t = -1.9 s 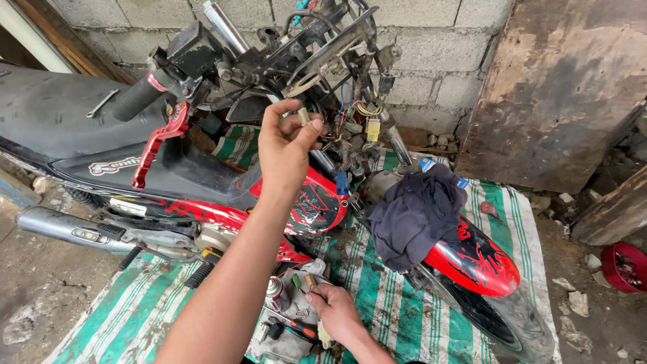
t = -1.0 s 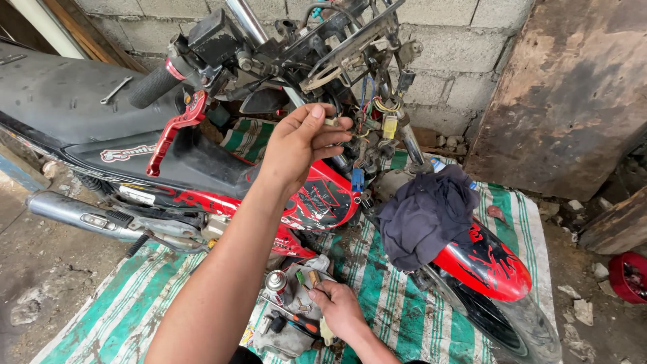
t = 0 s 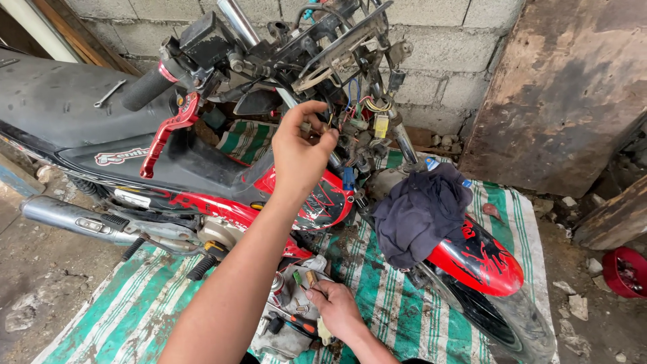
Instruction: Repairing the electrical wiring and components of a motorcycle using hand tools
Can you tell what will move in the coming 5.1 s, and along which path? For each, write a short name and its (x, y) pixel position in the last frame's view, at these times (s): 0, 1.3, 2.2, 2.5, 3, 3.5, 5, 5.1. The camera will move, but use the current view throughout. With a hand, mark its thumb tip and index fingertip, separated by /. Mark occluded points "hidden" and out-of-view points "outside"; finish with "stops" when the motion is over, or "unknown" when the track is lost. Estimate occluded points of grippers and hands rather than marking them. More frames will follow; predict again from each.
dark green wiring connector: hidden hidden (359, 138) (359, 138) (355, 140) (342, 129) (321, 120) (317, 122)
left hand: (331, 134)/(324, 108) (317, 140)/(356, 108) (329, 127)/(351, 112) (327, 131)/(353, 119) (323, 134)/(354, 129) (323, 128)/(345, 120) (331, 139)/(328, 114) (328, 140)/(325, 117)

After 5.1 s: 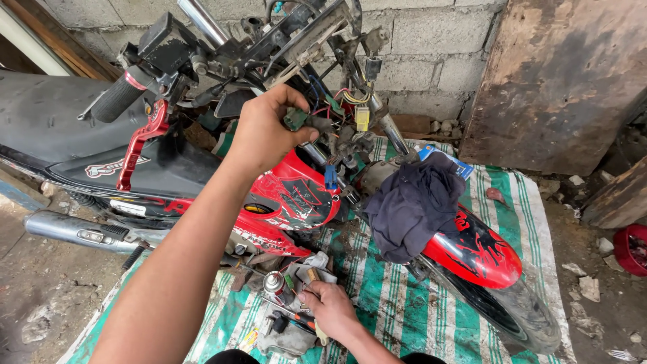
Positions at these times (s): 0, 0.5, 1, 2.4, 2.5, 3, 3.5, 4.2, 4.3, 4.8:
ignition switch with cream base and green plug: (319, 326) (320, 327) (321, 327) (320, 328) (320, 328) (318, 326) (318, 326) (318, 326) (318, 325) (323, 309)
dark green wiring connector: (295, 119) (287, 121) (294, 118) (309, 103) (313, 100) (302, 113) (298, 118) (323, 102) stops
left hand: (309, 137)/(303, 112) (301, 137)/(296, 116) (305, 137)/(303, 112) (308, 126)/(306, 112) (308, 119)/(306, 112) (300, 126)/(306, 112) (295, 129)/(302, 115) (294, 127)/(312, 110) (295, 125)/(311, 110) (307, 121)/(311, 109)
right hand: (303, 296)/(310, 291) (303, 296)/(305, 299) (303, 295)/(306, 298) (301, 296)/(304, 300) (301, 296)/(304, 299) (301, 294)/(303, 297) (300, 294)/(302, 296) (300, 295)/(302, 298) (302, 295)/(303, 295) (333, 273)/(329, 276)

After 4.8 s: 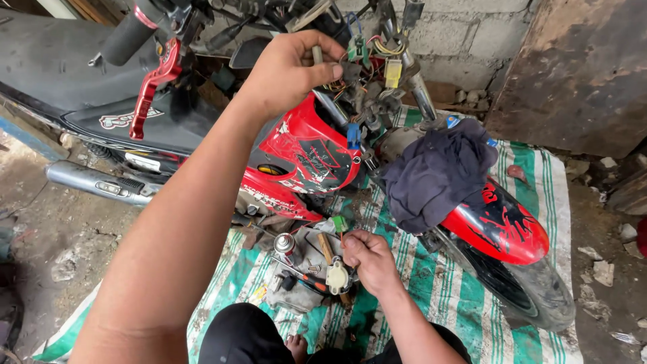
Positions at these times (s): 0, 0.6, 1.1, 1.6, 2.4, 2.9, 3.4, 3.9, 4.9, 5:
off-white wiring connector: (317, 55) (313, 61) (319, 61) (336, 50) (318, 48) (318, 49) (312, 65) hidden hidden hidden
left hand: (334, 74)/(339, 60) (330, 81)/(337, 64) (332, 83)/(345, 63) (351, 59)/(355, 51) (322, 74)/(341, 55) (324, 75)/(344, 41) (301, 67)/(312, 58) (336, 83)/(308, 87) (337, 110)/(333, 102) (331, 114)/(332, 98)
right hand: (348, 241)/(344, 244) (354, 238)/(352, 246) (350, 241)/(349, 247) (344, 243)/(341, 248) (341, 244)/(338, 248) (340, 245)/(338, 250) (336, 246)/(334, 251) (333, 248)/(329, 250) stops

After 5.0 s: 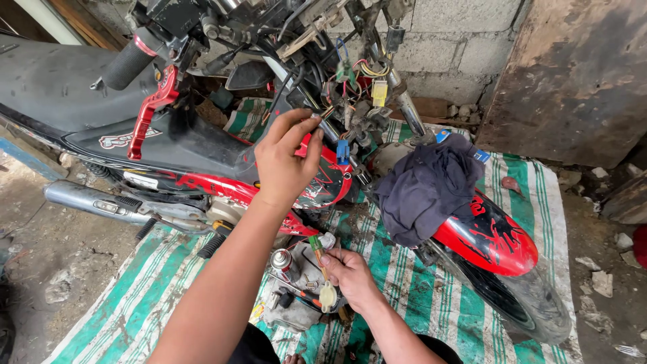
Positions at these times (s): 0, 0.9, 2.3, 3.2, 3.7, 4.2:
left hand: (317, 134)/(317, 119) (325, 90)/(332, 65) (319, 72)/(318, 62) (347, 103)/(337, 95) (353, 96)/(355, 70) (363, 97)/(356, 94)

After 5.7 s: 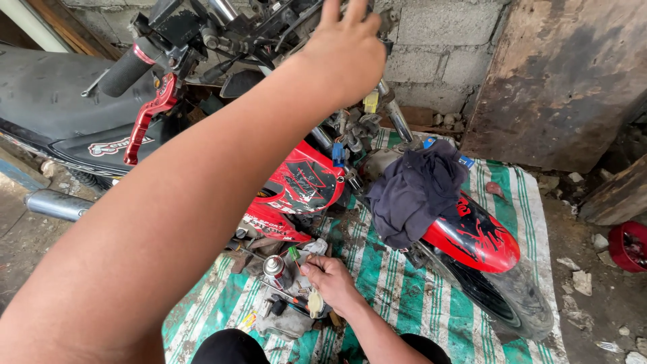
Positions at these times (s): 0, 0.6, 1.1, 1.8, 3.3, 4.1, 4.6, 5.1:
ignition switch with cream base and green plug: (314, 300) (314, 302) (314, 302) (315, 301) (329, 290) (346, 310) (343, 304) (344, 279)
left hand: (367, 62)/(363, 53) (348, 66)/(341, 58) (357, 72)/(376, 58) (342, 61)/(341, 53) unknown
right hand: (305, 269)/(302, 273) (304, 269)/(301, 273) (302, 268)/(298, 273) (302, 268)/(298, 272) (329, 255)/(323, 262) (354, 264)/(350, 273) (361, 262)/(356, 268) (367, 247)/(362, 250)

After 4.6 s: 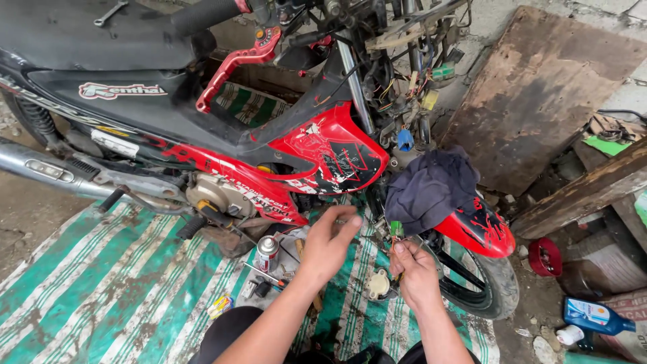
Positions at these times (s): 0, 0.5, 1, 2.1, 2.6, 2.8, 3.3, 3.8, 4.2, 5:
ignition switch with cream base and green plug: (379, 284) (381, 261) (388, 260) (383, 266) (382, 266) (382, 265) (386, 267) (390, 268) (386, 268) (380, 262)
left hand: (356, 224)/(353, 212) (350, 232)/(355, 218) (357, 231)/(361, 214) (373, 245)/(373, 241) (370, 242)/(371, 230) (370, 243)/(371, 231) (361, 236)/(362, 227) (367, 241)/(368, 232) (365, 242)/(366, 234) (376, 240)/(380, 237)
right hand: (399, 246)/(393, 251) (406, 232)/(400, 235) (410, 233)/(404, 238) (400, 236)/(394, 239) (398, 235)/(393, 239) (398, 236)/(392, 240) (397, 238)/(391, 242) (396, 240)/(389, 243) (392, 239)/(386, 241) (382, 248)/(376, 251)

